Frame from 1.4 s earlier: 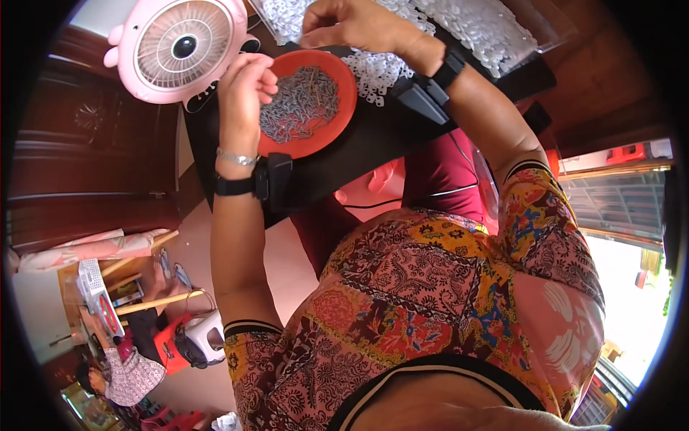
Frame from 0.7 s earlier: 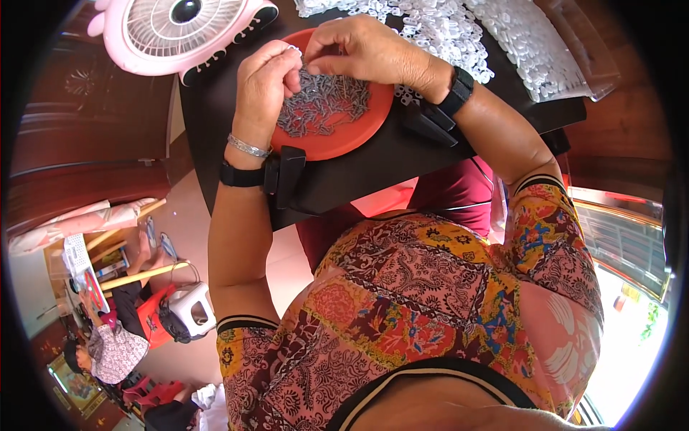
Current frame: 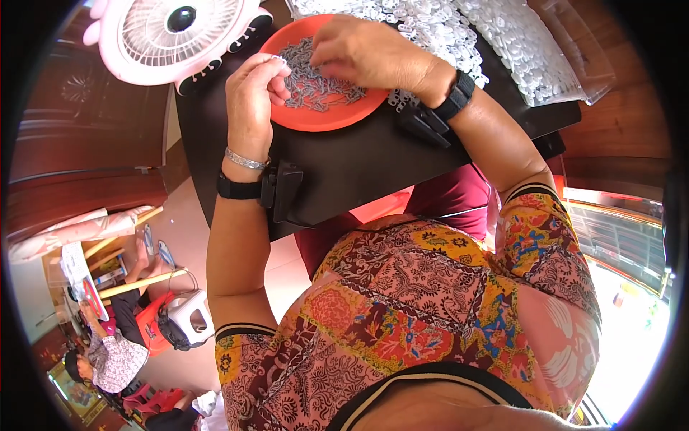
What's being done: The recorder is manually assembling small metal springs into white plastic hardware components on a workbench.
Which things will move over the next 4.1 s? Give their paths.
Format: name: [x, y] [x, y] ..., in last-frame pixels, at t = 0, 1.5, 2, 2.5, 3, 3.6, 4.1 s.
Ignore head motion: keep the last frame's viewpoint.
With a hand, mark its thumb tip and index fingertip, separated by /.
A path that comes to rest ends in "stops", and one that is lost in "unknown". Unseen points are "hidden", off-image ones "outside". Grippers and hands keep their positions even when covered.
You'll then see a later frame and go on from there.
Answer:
white plastic clip half: [280, 60] [295, 61] [296, 63] [304, 66] [305, 68] [293, 65] [301, 67]
left hand: [274, 61]/[287, 70] [296, 65]/[309, 76] [298, 66]/[309, 78] [301, 70]/[310, 83] [306, 72]/[311, 88] [295, 69]/[299, 84] [299, 73]/[300, 92]
right hand: [329, 66]/[322, 58] [310, 54]/[307, 61] [312, 52]/[307, 61] [312, 53]/[313, 61] [311, 60]/[317, 64] [364, 19]/[364, 14] [390, 46]/[388, 38]

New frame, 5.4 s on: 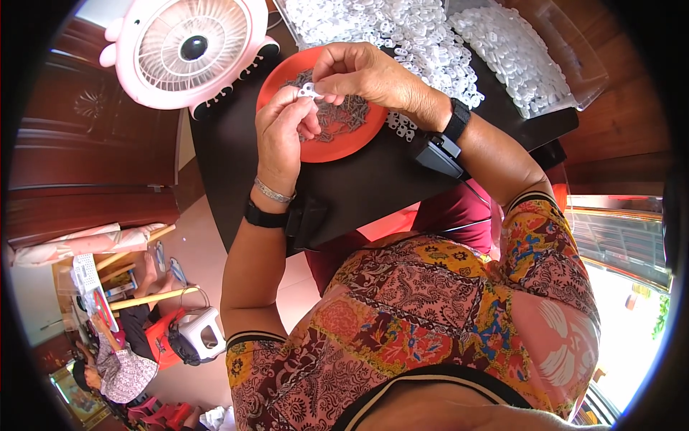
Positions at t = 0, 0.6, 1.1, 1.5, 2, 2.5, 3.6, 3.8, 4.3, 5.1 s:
white plastic clip half: [312, 89] [311, 80] [312, 81] [314, 82] [308, 87] [303, 87] [306, 99] [306, 98] [307, 102] hidden
left hand: [303, 97]/[313, 110] [301, 98]/[309, 112] [301, 99]/[308, 112] [301, 98]/[309, 113] [301, 100]/[311, 116] [296, 97]/[310, 107] stops
right hand: [318, 88]/[315, 84] [319, 77]/[311, 73] [319, 76]/[311, 74] [320, 76]/[313, 76] [317, 89]/[311, 81] [311, 105]/[304, 89] [308, 120]/[297, 95] [306, 119]/[296, 96] [306, 116]/[301, 103] outside

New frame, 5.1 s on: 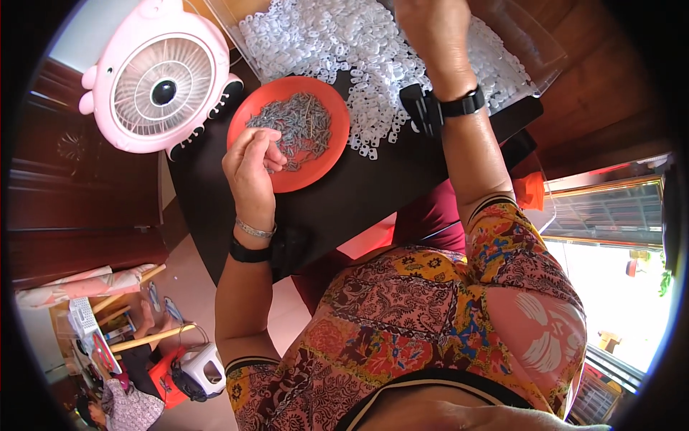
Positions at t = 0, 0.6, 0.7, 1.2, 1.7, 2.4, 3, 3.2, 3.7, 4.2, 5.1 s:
white plastic clip half: hidden hidden hidden [266, 133] [262, 128] [257, 135] [264, 135] [266, 135] [276, 137] [277, 142] [282, 145]
left hand: [256, 136]/[273, 140] [263, 134]/[280, 139] [264, 135]/[281, 140] [274, 136]/[290, 142] [261, 130]/[276, 138] [255, 137]/[262, 146] [263, 137]/[269, 148] [267, 137]/[273, 147] [278, 139]/[286, 141] [270, 145]/[280, 153] [276, 147]/[284, 153]
right hand: outside [351, 81]/[349, 75] [338, 77]/[334, 72] [274, 129]/[259, 128] [273, 131]/[265, 122] [294, 133]/[291, 127] [278, 123]/[267, 120] [276, 123]/[265, 120] [272, 126]/[263, 125] [281, 130]/[268, 131] [283, 136]/[271, 134]

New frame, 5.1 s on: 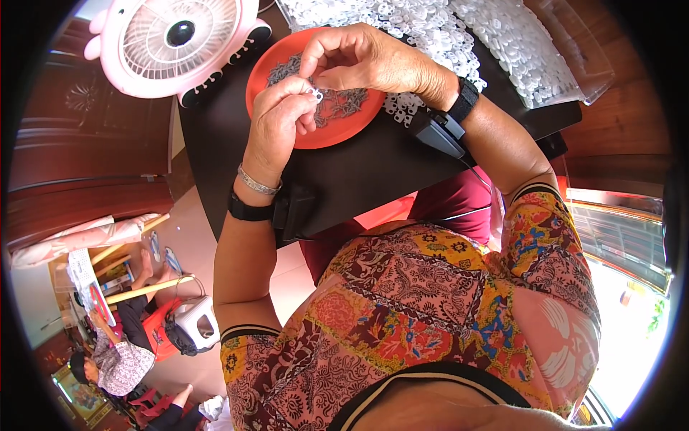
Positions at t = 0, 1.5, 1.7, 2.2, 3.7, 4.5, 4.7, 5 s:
white plastic clip half: [315, 95] [313, 91] [307, 87] [305, 89] [311, 86] [299, 83] [295, 82] [294, 78]
white plastic clip half: hidden hidden hidden hidden [328, 42] [312, 83] [312, 90] [317, 88]
left hand: [309, 95]/[317, 104] [307, 92]/[311, 104] [303, 89]/[306, 100] [303, 87]/[303, 101] [308, 88]/[309, 102] [291, 83]/[301, 98] [284, 82]/[295, 97] [282, 80]/[296, 92]
right hand: [318, 85]/[306, 81] [315, 85]/[303, 81] [320, 57]/[309, 55] [310, 80]/[312, 79] [334, 38]/[321, 37] [313, 77]/[302, 72] [310, 83]/[295, 78] [309, 81]/[302, 80]

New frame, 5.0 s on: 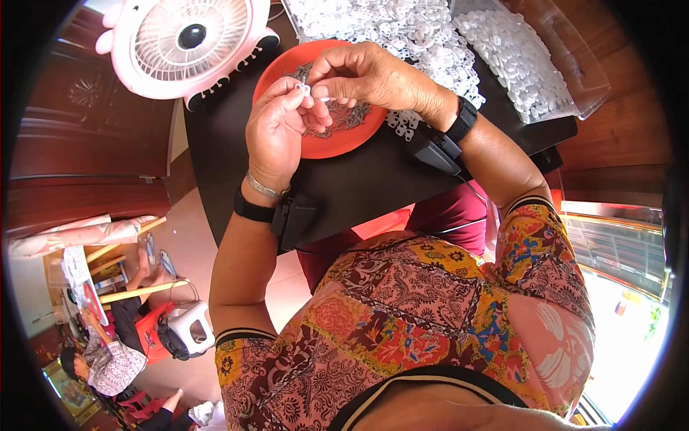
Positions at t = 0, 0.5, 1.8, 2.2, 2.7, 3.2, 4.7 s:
white plastic clip half: [304, 88] [310, 91] [310, 91] [314, 95] [316, 96] [319, 97] [306, 94]
white plastic clip half: [325, 99] [325, 93] [324, 73] [320, 82] [321, 81] [318, 90] [308, 90]
left hand: [292, 89]/[305, 102] [299, 93]/[312, 103] [302, 93]/[312, 104] [310, 94]/[316, 107] [311, 96]/[316, 111] [312, 96]/[318, 113] [291, 88]/[308, 92]
right hand: [318, 91]/[310, 90] [321, 85]/[316, 86] [326, 65]/[318, 64] [322, 74]/[316, 73] [323, 73]/[318, 74] [322, 85]/[314, 84] [315, 107]/[299, 84]

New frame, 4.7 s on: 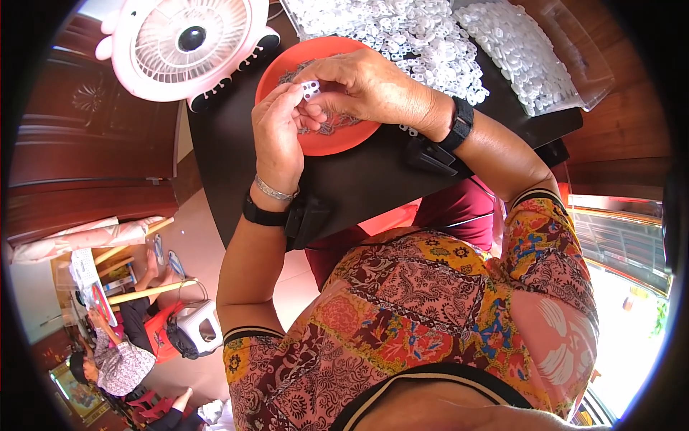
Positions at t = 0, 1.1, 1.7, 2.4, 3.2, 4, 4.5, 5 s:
white plastic clip half: hidden hidden hidden hidden hidden [343, 79] [315, 91] [314, 88]
white plastic clip half: hidden hidden hidden hidden hidden [347, 82] [319, 95] [341, 104]
left hand: [294, 87]/[311, 90] [298, 89]/[317, 95] [302, 92]/[321, 104] [303, 94]/[322, 106] [308, 88]/[325, 101] [329, 89]/[340, 98] [305, 88]/[321, 98] [311, 92]/[320, 107]
right hand: [318, 104]/[302, 82] [315, 112]/[303, 86] [315, 113]/[314, 99] unknown

